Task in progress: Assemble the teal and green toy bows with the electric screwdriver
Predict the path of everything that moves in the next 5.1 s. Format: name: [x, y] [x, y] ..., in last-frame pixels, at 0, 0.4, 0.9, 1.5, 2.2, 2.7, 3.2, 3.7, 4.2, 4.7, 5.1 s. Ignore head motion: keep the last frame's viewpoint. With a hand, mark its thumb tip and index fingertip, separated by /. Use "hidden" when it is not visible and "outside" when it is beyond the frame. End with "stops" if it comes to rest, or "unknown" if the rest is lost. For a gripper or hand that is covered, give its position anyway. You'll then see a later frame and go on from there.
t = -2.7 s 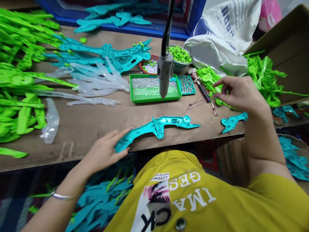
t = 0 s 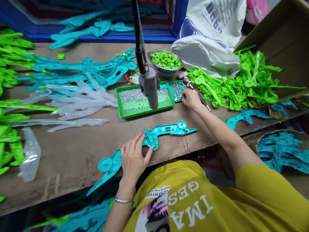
teal toy bow half: [151, 137] [153, 137] [156, 140] [156, 141] [156, 140] [157, 140] [156, 138] [156, 139] [153, 140] [157, 138] [154, 138]
left hand: [151, 145]/[145, 135] [152, 146]/[146, 136] [157, 149]/[148, 140] [157, 150]/[149, 141] [157, 149]/[150, 141] [157, 149]/[150, 141] [157, 149]/[150, 141] [159, 149]/[151, 141] [157, 148]/[151, 140] [169, 146]/[162, 134] [179, 142]/[178, 144]
right hand: [185, 97]/[182, 97] [184, 97]/[180, 98] [173, 124]/[169, 123] [170, 130]/[167, 131] [189, 96]/[187, 95] [170, 130]/[168, 130] [170, 129]/[168, 131] [173, 133]/[170, 134] [200, 140]/[197, 140] [188, 133]/[184, 132] [181, 145]/[179, 140]

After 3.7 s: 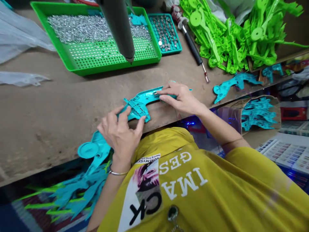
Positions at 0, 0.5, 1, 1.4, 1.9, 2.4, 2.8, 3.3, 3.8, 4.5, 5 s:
thin red wire with LEDs: [177, 109] [177, 109] [177, 108] [172, 107] [171, 106] [173, 116] [171, 114] [174, 113] [171, 114] [187, 109] [190, 93]
left hand: [143, 117]/[132, 108] [142, 116]/[131, 106] [156, 112]/[146, 97] [169, 107]/[168, 110] [167, 108]/[168, 110] [166, 101]/[163, 105] [165, 97]/[162, 101] [163, 98]/[158, 96] [170, 133]/[169, 132] [177, 122]/[175, 127] [160, 142]/[158, 134]
right hand: [160, 96]/[157, 98] [192, 104]/[189, 105] [179, 97]/[174, 97] [172, 110]/[169, 104] [169, 110]/[168, 103] [194, 128]/[194, 129] [192, 126]/[189, 126] [192, 125]/[190, 126] [187, 124]/[185, 123] [201, 121]/[198, 124] [225, 74]/[217, 78]

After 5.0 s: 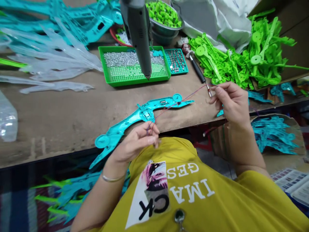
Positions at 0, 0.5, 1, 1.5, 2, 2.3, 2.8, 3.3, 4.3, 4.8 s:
thin red wire with LEDs: [183, 100] [191, 89] [176, 99] [150, 116] [149, 110] [149, 112] [147, 109] [148, 109] stops
left hand: [157, 139]/[158, 134] [111, 136]/[115, 130] [138, 123]/[135, 125] [144, 125]/[141, 127] [147, 123]/[138, 115] [140, 125]/[137, 126] [138, 123]/[132, 118] [137, 111]/[133, 114] [144, 113]/[141, 116] [146, 114]/[138, 118]
right hand: [216, 87]/[212, 91] [209, 85]/[208, 83] [128, 148]/[105, 112] [148, 119]/[147, 121] [155, 104]/[157, 108] [157, 102]/[159, 105] [154, 107]/[154, 108] [154, 106]/[154, 108] [157, 108]/[156, 111] [157, 109]/[156, 112]

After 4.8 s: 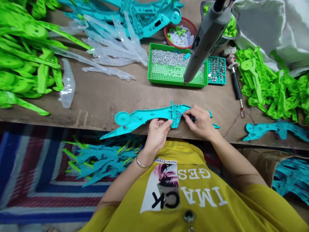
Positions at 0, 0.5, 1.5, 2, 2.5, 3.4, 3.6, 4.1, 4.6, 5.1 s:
teal toy bow half: [174, 114] [175, 114] [175, 116] [173, 116] [173, 116] [173, 117] [173, 117] [176, 117] [181, 116] [184, 116]
thin red wire with LEDs: [180, 114] [180, 114] [178, 114] [169, 118] [171, 119] [170, 117] [170, 117] [157, 119] [164, 129] [169, 117]
left hand: [178, 119]/[167, 119] [179, 119]/[172, 117] [170, 116]/[170, 117] [162, 118]/[163, 120] [158, 123]/[158, 124] [158, 124]/[157, 124] [157, 123]/[155, 124] [123, 122]/[121, 124] [151, 132]/[152, 129] [146, 125]/[145, 124]
right hand: [185, 115]/[184, 117] [184, 115]/[183, 117] [181, 115]/[179, 115] [175, 117]/[175, 117] [187, 122]/[185, 120] [181, 116]/[178, 116] [181, 114]/[179, 114] [194, 110]/[188, 110] [209, 126]/[205, 120] [200, 114]/[200, 111]

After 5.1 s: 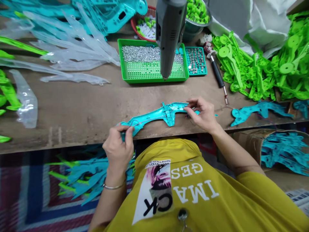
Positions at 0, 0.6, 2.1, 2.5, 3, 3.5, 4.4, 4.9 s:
teal toy bow half: [167, 113] [181, 110] [193, 106] stops
thin red wire with LEDs: [154, 117] [122, 127] [153, 92] [151, 91] [149, 93] [161, 91] stops
green plastic bow limb: hidden hidden [8, 94] [8, 96] [70, 105] [132, 123] [135, 122] [128, 119]
left hand: [132, 129]/[130, 128] [106, 127]/[105, 130] [13, 95]/[15, 98] [23, 116]/[22, 109] [52, 135]/[64, 114] [106, 129]/[125, 122] [115, 118]/[129, 119] [136, 125]/[147, 118]
right hand: [186, 109]/[186, 105] [194, 105]/[190, 105] [146, 101]/[152, 104] [144, 100]/[149, 104] [145, 103]/[149, 106] [159, 101]/[160, 105] stops

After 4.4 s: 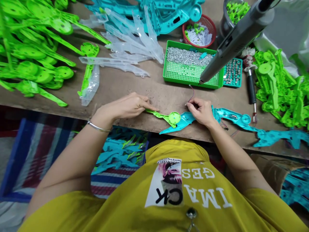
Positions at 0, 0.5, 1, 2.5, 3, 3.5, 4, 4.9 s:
thin red wire with LEDs: [192, 94] [191, 94] [191, 95] [161, 111] stops
green plastic bow limb: [161, 116] [157, 113] [156, 110] [152, 109] stops
left hand: [146, 108]/[156, 112] [162, 120]/[173, 116] [170, 136]/[171, 109] [163, 116]/[156, 110] [161, 114]/[156, 112] [162, 116]/[155, 112] [166, 117]/[153, 111] [166, 117]/[152, 110]
right hand: [188, 104]/[187, 107] [187, 104]/[187, 108] [188, 104]/[187, 108] [165, 114]/[165, 116] [166, 116]/[162, 115] [167, 123]/[164, 123] [173, 118]/[171, 119] [173, 120]/[173, 121]

